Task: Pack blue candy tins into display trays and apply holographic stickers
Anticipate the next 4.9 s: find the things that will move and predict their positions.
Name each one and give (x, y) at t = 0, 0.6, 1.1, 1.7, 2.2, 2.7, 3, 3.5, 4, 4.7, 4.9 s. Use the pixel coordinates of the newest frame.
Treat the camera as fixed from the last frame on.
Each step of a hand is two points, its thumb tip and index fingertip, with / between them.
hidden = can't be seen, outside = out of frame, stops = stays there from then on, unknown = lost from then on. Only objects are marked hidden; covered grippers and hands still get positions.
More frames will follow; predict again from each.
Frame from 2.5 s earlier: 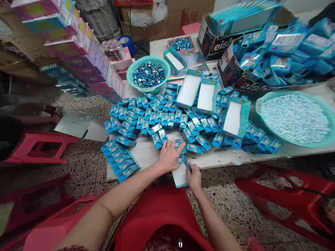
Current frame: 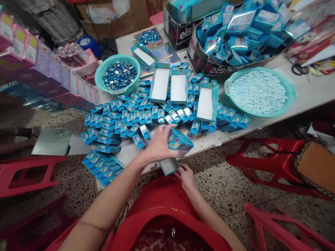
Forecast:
teal display tray: (169, 163) (169, 149) (169, 145) (169, 148) (166, 151) stops
teal display tray: (160, 83) (160, 83) (160, 83) (160, 83) (160, 85) (146, 69) (116, 86) (138, 96) stops
teal display tray: hidden hidden hidden hidden hidden (154, 68) (155, 92) (161, 104) stops
bunch of blue candy tins: (180, 142) (171, 155) (171, 153) (169, 155) (168, 159) stops
bunch of blue candy tins: hidden hidden hidden hidden hidden hidden hidden (139, 144) (135, 154) (135, 144) (132, 145)
left hand: (179, 153)/(176, 127) (169, 163)/(174, 145) (170, 162)/(177, 143) (176, 150)/(170, 132) (152, 93)/(149, 91) (141, 86)/(141, 87) (113, 100)/(115, 101) (143, 149)/(130, 144) (140, 157)/(133, 151) (136, 151)/(131, 141) (137, 153)/(125, 141)
right hand: (177, 166)/(178, 165) (177, 162)/(174, 152) (177, 161)/(174, 151) (181, 152)/(179, 147) (172, 117)/(171, 112) (151, 67)/(147, 72) (157, 87)/(154, 89) (159, 116)/(165, 104) (134, 132)/(132, 132) (125, 133)/(126, 135) (124, 141)/(125, 143)

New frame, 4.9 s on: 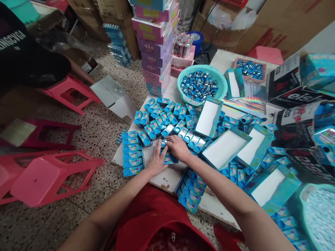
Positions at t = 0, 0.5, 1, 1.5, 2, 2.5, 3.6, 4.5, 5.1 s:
teal display tray: (209, 117) (207, 116) (193, 125) (195, 132) (196, 134) (196, 134) (194, 133) (191, 129) (194, 128)
bunch of blue candy tins: (169, 153) (172, 153) (193, 128) (204, 116) (205, 109) stops
bunch of blue candy tins: hidden hidden hidden hidden (154, 130) (150, 129) (159, 144) (175, 131) (184, 123)
left hand: (166, 161)/(168, 146) (171, 161)/(177, 145) (192, 136)/(192, 107) (202, 125)/(216, 104) (141, 142)/(146, 130) (154, 127)/(140, 124) (160, 148)/(154, 127) (187, 138)/(189, 124) (181, 130)/(177, 119)
right hand: (167, 145)/(165, 146) (213, 126)/(217, 123) (202, 136)/(203, 135) (208, 139)/(206, 138) (162, 138)/(162, 132) (160, 131)/(162, 132) (205, 141)/(208, 135) (200, 141)/(202, 135) (198, 140)/(200, 132)

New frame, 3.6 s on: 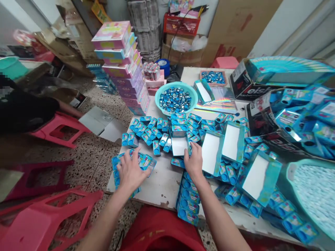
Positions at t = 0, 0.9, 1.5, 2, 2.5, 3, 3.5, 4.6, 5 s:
teal display tray: (180, 142) (177, 139) (179, 138) (179, 137) (180, 137) (181, 135) (181, 136) (179, 132) (179, 132)
bunch of blue candy tins: (145, 162) (158, 146) (165, 136) (166, 146) (183, 136) (185, 138) (183, 139) (183, 138) (187, 137)
left hand: (148, 165)/(139, 147) (172, 149)/(170, 137) (165, 143)/(159, 134) (160, 151)/(160, 139) (178, 134)/(183, 125) (185, 136)/(189, 132) (178, 127)/(181, 122) (174, 136)/(166, 136) (184, 142)/(179, 135)
right hand: (188, 149)/(189, 142) (183, 150)/(185, 144) (183, 149)/(183, 141) (181, 147)/(180, 139) (187, 135)/(187, 136) (180, 146)/(188, 131) (181, 147)/(184, 133) (188, 141)/(187, 129) (190, 144)/(187, 133)

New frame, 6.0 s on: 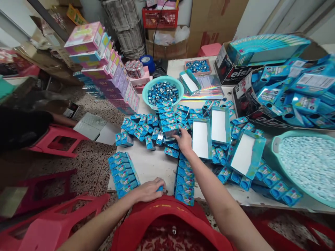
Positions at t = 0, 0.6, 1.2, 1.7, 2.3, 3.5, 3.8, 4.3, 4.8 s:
teal display tray: (202, 139) (202, 139) (202, 139) (202, 139) (203, 143) (187, 179) (187, 179) (187, 179) (187, 176)
blue candy tin: (158, 172) (155, 149) (165, 148) (173, 133) stops
bunch of blue candy tins: hidden hidden hidden hidden hidden (138, 145) (145, 151) (145, 154) (164, 169)
right hand: (174, 135)/(178, 128) (175, 133)/(179, 130) (169, 153)/(171, 145) (180, 137)/(177, 130) (194, 161)/(195, 165) (148, 150)/(153, 147) (148, 160)/(151, 155) (160, 191)/(161, 183) (196, 192)/(194, 187)

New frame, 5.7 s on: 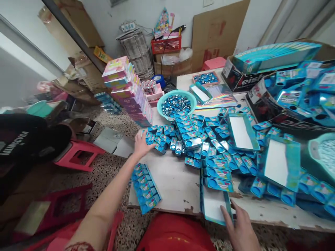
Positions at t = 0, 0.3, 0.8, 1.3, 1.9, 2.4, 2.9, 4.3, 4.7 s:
teal display tray: (217, 195) (217, 195) (217, 194) (216, 192) (220, 186) (219, 187) (220, 186) (219, 193) (219, 193)
teal display tray: (281, 163) (281, 163) (281, 163) (281, 163) (281, 163) (281, 163) (281, 163) (279, 159) (263, 203)
bunch of blue candy tins: (147, 137) (148, 137) (147, 136) (143, 147) (236, 207) (239, 209) (231, 203) (223, 206) (223, 206)
bunch of blue candy tins: hidden hidden hidden hidden hidden hidden (186, 150) (164, 144) (161, 150)
left hand: (158, 145)/(151, 131) (150, 144)/(147, 129) (151, 143)/(147, 130) (148, 149)/(142, 132) (222, 217)/(240, 193) (234, 224)/(246, 200) (230, 227)/(244, 223) (158, 151)/(168, 141) (166, 156)/(161, 143)
right hand: (224, 207)/(228, 201) (223, 206)/(231, 203) (219, 201)/(225, 201) (228, 209)/(228, 197) (231, 217)/(230, 195) (229, 219)/(230, 197) (231, 221)/(231, 198) (281, 168)/(287, 175) (241, 219)/(239, 213)

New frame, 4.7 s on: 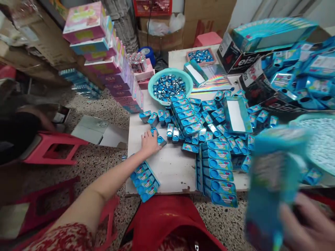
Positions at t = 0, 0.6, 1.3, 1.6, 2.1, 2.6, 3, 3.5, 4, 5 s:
teal display tray: (275, 185) (175, 175) (174, 169) (174, 169) (175, 168) (173, 172) stops
bunch of blue candy tins: (157, 138) (155, 140) (155, 142) (153, 145) (163, 152) (177, 155) (176, 154) stops
bunch of blue candy tins: (149, 117) (149, 117) (149, 117) (149, 117) (149, 117) (149, 117) (149, 117) (153, 116) (159, 115) (156, 113)
left hand: (162, 143)/(155, 130) (161, 136)/(148, 128) (146, 142)/(158, 138) (148, 153)/(161, 141) (161, 163)/(167, 140) (177, 166)/(186, 150) (168, 161)/(181, 154) (155, 120)/(148, 108) (162, 116)/(151, 104) (160, 122)/(158, 106)
right hand: (252, 202)/(248, 195) (186, 183)/(185, 184) (154, 149)/(159, 134) (162, 156)/(169, 143) (184, 176)/(182, 171) (184, 179)/(180, 173) (177, 169)/(182, 156) stops

